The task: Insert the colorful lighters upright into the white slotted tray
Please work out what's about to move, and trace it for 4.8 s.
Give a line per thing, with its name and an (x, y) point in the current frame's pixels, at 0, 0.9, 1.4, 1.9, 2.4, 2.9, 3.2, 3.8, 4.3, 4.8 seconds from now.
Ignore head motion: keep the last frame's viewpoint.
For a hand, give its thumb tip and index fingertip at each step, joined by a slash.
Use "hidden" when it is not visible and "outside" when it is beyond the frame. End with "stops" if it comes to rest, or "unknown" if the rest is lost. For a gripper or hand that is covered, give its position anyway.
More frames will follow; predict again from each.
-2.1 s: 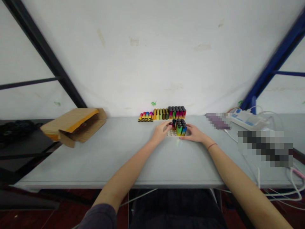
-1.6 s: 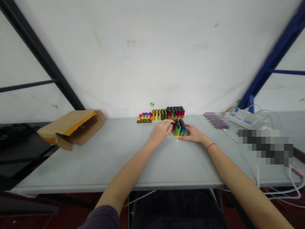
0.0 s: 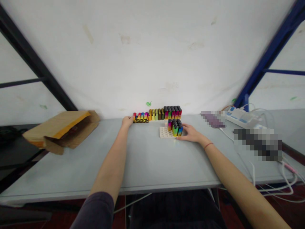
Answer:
red gradient lighter: (134, 117) (159, 122) (156, 128) (154, 127) (154, 127) (167, 127) (170, 129) stops
blue gradient lighter: hidden (135, 119) (135, 119) (135, 119) (135, 119) (135, 119) (135, 119) (135, 119) (135, 119) (131, 125)
left hand: (134, 117)/(134, 120) (163, 116)/(161, 119) (154, 121)/(156, 128) (150, 119)/(154, 128) (152, 120)/(156, 126) (169, 127)/(170, 124) (170, 128)/(171, 125) (168, 126)/(171, 123) (131, 127)/(135, 119) (134, 126)/(132, 127)

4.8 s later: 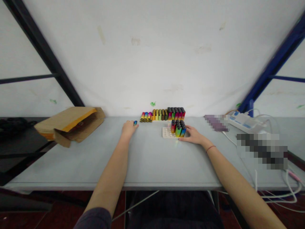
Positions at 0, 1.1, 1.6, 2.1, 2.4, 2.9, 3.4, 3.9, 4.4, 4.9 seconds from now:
blue gradient lighter: (135, 123) (156, 125) (157, 126) (158, 125) (168, 127) (173, 131) stops
left hand: (137, 125)/(135, 126) (154, 117)/(156, 126) (154, 120)/(156, 127) (157, 119)/(160, 126) (170, 125)/(170, 124) (174, 131)/(174, 127) (168, 128)/(172, 123) (142, 114)/(142, 119) (141, 112)/(140, 114) (148, 113)/(148, 117)

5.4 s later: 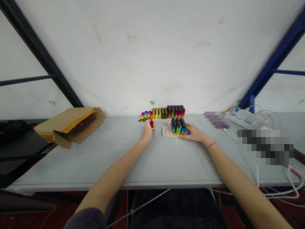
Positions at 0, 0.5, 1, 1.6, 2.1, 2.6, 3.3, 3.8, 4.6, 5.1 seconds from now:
red gradient lighter: (152, 125) (152, 126) (151, 126) (159, 124) (172, 129) (174, 130) stops
magenta gradient lighter: (142, 116) (142, 116) (142, 116) (142, 116) (142, 116) (142, 116) (142, 116) (139, 112) (151, 124) (150, 124)
left hand: (149, 118)/(152, 125) (149, 119)/(153, 126) (149, 120)/(151, 126) (162, 119)/(160, 122) (173, 130)/(174, 127) (172, 130)/(174, 125) (143, 115)/(142, 119) (139, 111)/(141, 111) (149, 116)/(151, 125) (147, 118)/(151, 126)

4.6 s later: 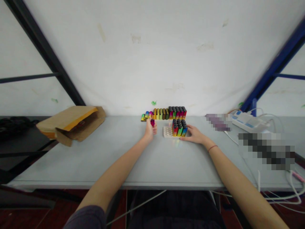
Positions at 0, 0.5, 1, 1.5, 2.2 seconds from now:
magenta gradient lighter: (152, 124) (152, 125) (152, 125) (159, 121) (167, 124)
left hand: (150, 116)/(153, 125) (149, 118)/(152, 126) (149, 116)/(152, 126) (162, 119)/(161, 120) (168, 125)/(168, 120)

